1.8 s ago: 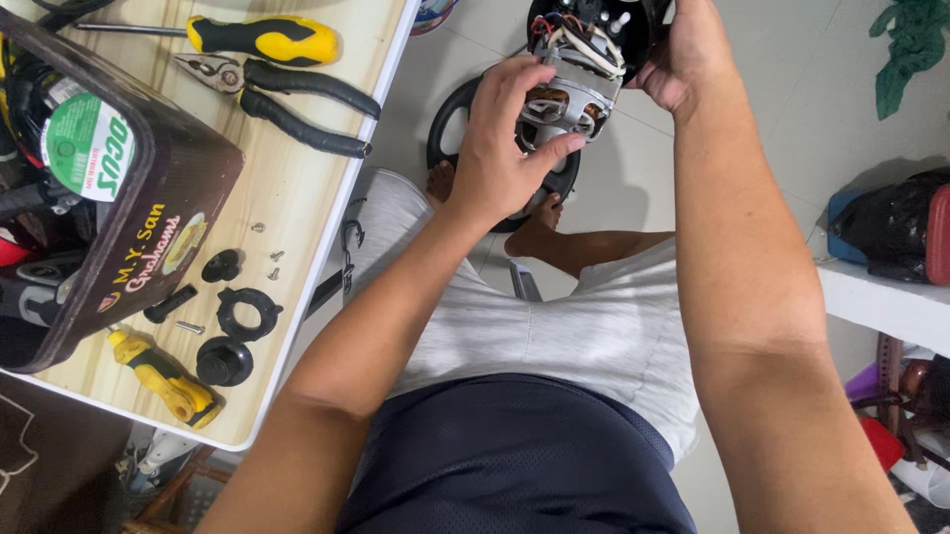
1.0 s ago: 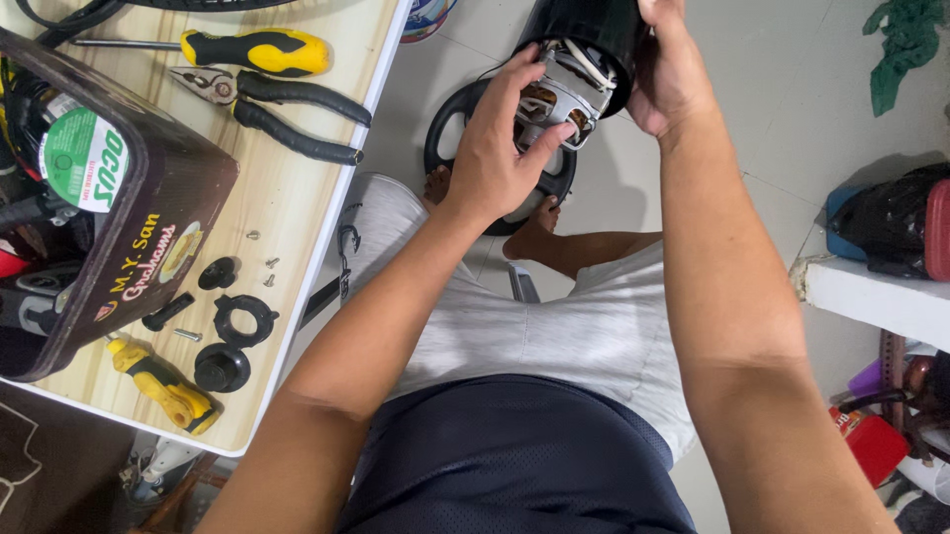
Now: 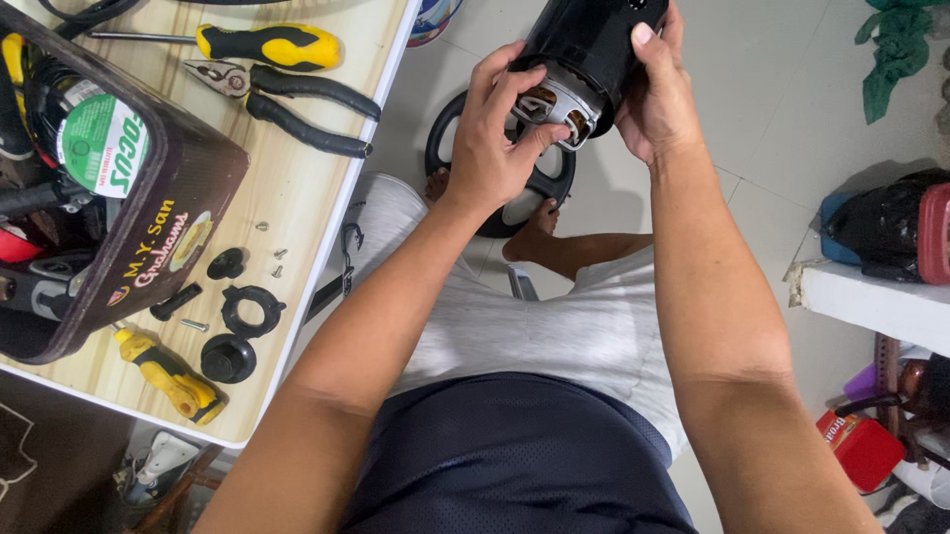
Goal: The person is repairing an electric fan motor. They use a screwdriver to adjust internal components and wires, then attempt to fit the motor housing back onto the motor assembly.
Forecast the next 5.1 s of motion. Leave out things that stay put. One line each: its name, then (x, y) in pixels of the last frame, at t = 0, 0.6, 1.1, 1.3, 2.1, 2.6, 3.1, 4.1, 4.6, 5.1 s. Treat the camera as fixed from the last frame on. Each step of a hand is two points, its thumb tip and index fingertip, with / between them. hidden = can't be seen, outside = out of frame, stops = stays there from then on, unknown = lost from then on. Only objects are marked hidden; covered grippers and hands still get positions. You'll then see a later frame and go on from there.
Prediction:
black plastic motor housing: (591, 42) (596, 40) (613, 46) (611, 45) (618, 49) (630, 57) (654, 75) (711, 77) (818, 110) (745, 172)
metal fan motor on stand: (555, 107) (555, 112) (567, 116) (563, 112) (565, 117) (569, 114) (578, 105) (516, 85) (588, 28) (628, 86)
left hand: (569, 130)/(540, 74) (566, 135)/(540, 76) (572, 137)/(547, 78) (576, 136)/(542, 58) (569, 136)/(532, 89) (570, 138)/(531, 82) (526, 185)/(491, 110) (578, 108)/(586, 87) (601, 138)/(609, 97) (597, 167)/(605, 148)
right hand: (644, 32)/outside (652, 26)/(654, 7) (649, 59)/(656, 8) (647, 60)/(657, 4) (655, 58)/outside (676, 53)/outside (699, 72)/(690, 17) (727, 173)/outside (877, 175)/outside (771, 211)/(829, 163)

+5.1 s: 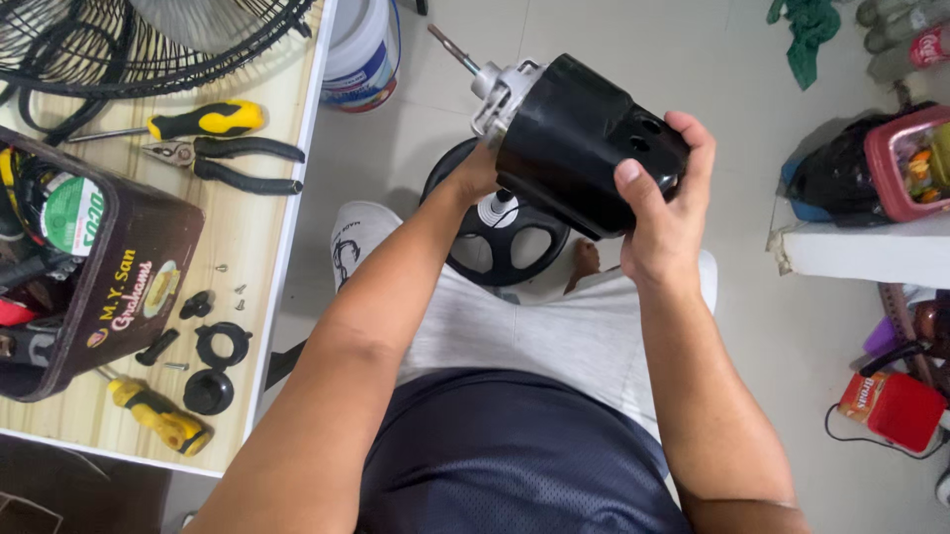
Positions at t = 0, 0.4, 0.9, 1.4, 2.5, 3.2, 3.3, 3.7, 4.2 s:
black plastic motor housing: (591, 148) (559, 176) (551, 193) (611, 206) (578, 199) (481, 148) (478, 145) (478, 149) (473, 141)
metal fan motor on stand: (508, 101) (490, 134) (484, 156) (494, 142) (442, 119) (407, 106) (405, 106) (406, 111) (406, 103)
left hand: (527, 176)/(532, 158) (496, 192)/(507, 167) (427, 136)/(431, 122) (420, 57)/(427, 69) (385, 67)/(412, 84) (385, 73)/(408, 103) (384, 75)/(409, 105) (384, 79)/(411, 105) (384, 83)/(410, 98)
right hand: (617, 176)/(663, 124) (575, 200)/(631, 148) (557, 221)/(615, 168) (611, 249)/(675, 205) (581, 256)/(646, 194) (464, 203)/(543, 125) (461, 210)/(539, 117) (471, 207)/(535, 123) (469, 199)/(534, 107)

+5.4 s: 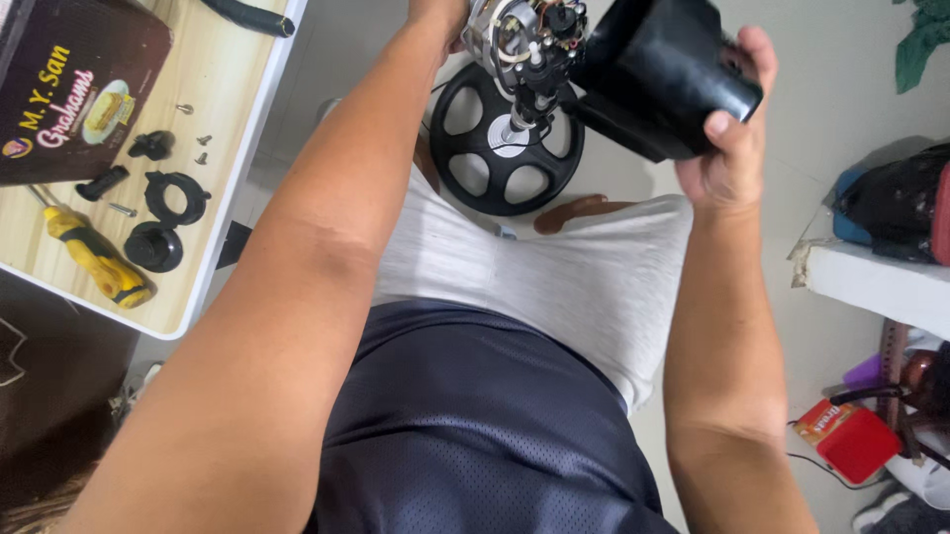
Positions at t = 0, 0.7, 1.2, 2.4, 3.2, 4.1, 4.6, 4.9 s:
black plastic motor housing: (665, 77) (641, 113) (657, 125) (603, 162) (541, 158) (541, 147) (531, 148) (531, 151)
metal fan motor on stand: (525, 39) (533, 27) (530, 18) (501, 39) (526, 24) (548, 17) stops
left hand: outside outside (575, 110)/(555, 73) (521, 105)/(500, 84) (565, 89)/(542, 102) (558, 75)/outside stops
right hand: (712, 122)/(746, 38) (695, 164)/(705, 95) (705, 169)/(726, 110) (627, 197)/(662, 122) (543, 207)/(571, 83) (534, 192)/(575, 65) (532, 190)/(571, 66) (530, 184)/(573, 59)

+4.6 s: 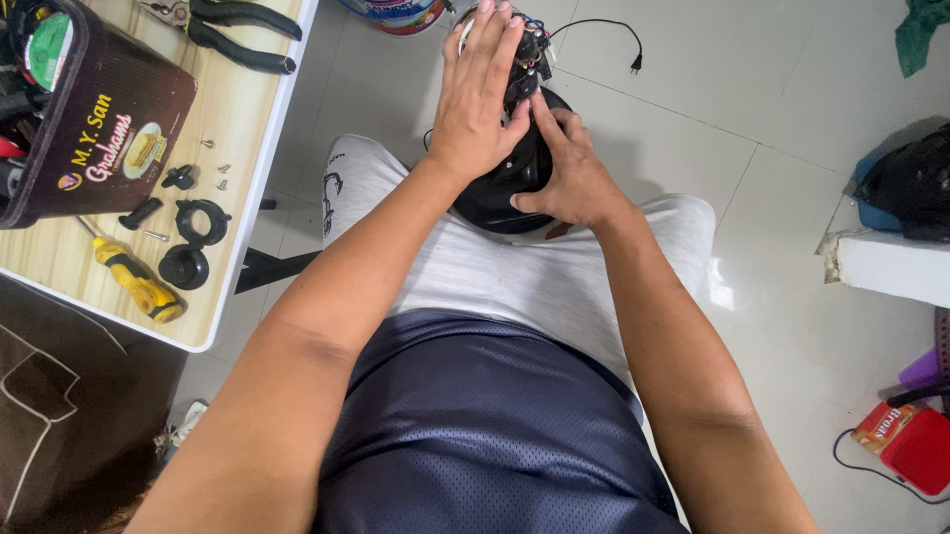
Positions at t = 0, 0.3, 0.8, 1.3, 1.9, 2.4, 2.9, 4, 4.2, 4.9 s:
black plastic motor housing: (512, 171) (511, 173) (516, 175) (512, 175) (512, 175) (511, 176) (512, 172) (507, 175) (508, 176) (552, 181)
left hand: (525, 100)/(516, 21) (526, 100)/(517, 21) (528, 109)/(513, 30) (529, 101)/(517, 28) (526, 99)/(516, 29) (522, 99)/(516, 29) (523, 97)/(519, 23) (521, 104)/(522, 22) (520, 108)/(521, 26) (524, 112)/(515, 43)
right hand: (518, 208)/(537, 95) (515, 202)/(536, 89) (528, 209)/(538, 93) (528, 209)/(536, 91) (525, 211)/(540, 89) (523, 212)/(538, 89) (521, 208)/(542, 83) (518, 211)/(542, 88) (518, 213)/(543, 89) (550, 208)/(587, 144)

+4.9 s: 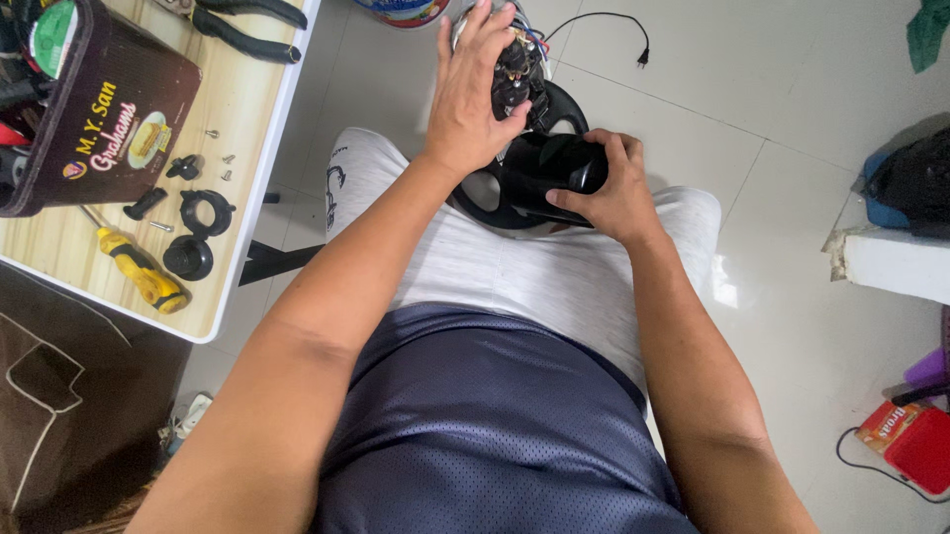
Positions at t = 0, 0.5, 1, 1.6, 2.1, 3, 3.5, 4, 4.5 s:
black plastic motor housing: (552, 175) (553, 183) (526, 189) (522, 192) (522, 192) (528, 194) (549, 193) (559, 191) (569, 161)
metal fan motor on stand: (505, 52) (509, 63) (496, 69) (489, 75) (484, 74) (505, 66) (521, 46) (508, 41) (500, 30)
left hand: (524, 105)/(513, 35) (509, 121)/(483, 55) (503, 116)/(511, 101) (481, 116)/(494, 97) (478, 117)/(488, 94) (515, 110)/(521, 91) (543, 83)/(543, 75) (559, 67)/(549, 47) (578, 65)/(552, 21)
right hand: (550, 202)/(587, 138) (550, 216)/(584, 144) (520, 209)/(532, 103) (522, 222)/(520, 115) (521, 226)/(513, 124) (527, 227)/(534, 120) (537, 223)/(567, 115) (541, 210)/(592, 112) (552, 192)/(602, 90)

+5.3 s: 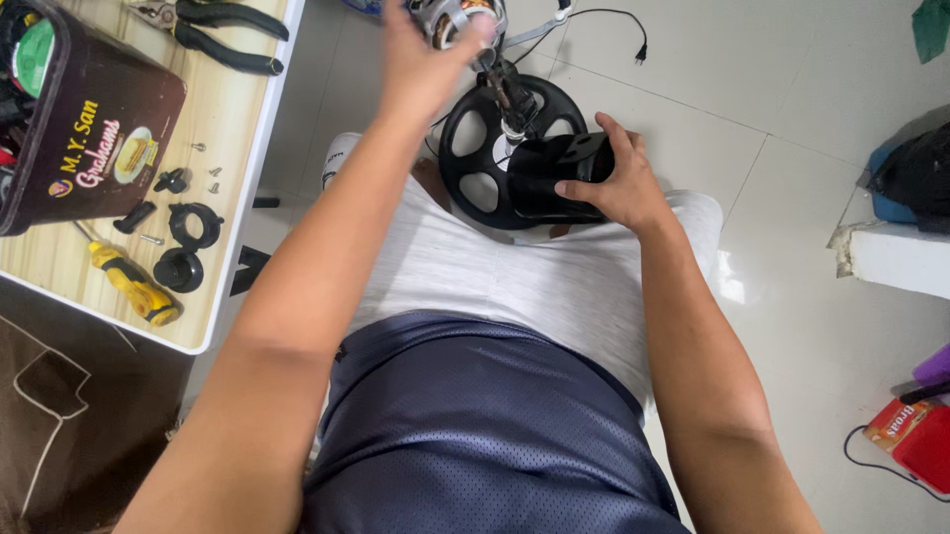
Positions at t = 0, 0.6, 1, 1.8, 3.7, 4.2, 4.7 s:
black plastic motor housing: (561, 178) (580, 171) (566, 174) (281, 286) (73, 262) stops
metal fan motor on stand: (460, 19) (495, 34) (483, 32) (480, 20) stops
dark cloth rag: hidden hidden hidden hidden hidden (686, 49) (574, 111)
left hand: (482, 34)/outside (443, 65)/(453, 25) (470, 83)/(451, 23) (277, 386)/(153, 299) unknown
right hand: (561, 194)/(599, 116) (582, 191)/(626, 116) (568, 201)/(607, 118) (340, 348)/(287, 198) (111, 322)/outside (692, 101)/(737, 7) (609, 86)/(613, 73)

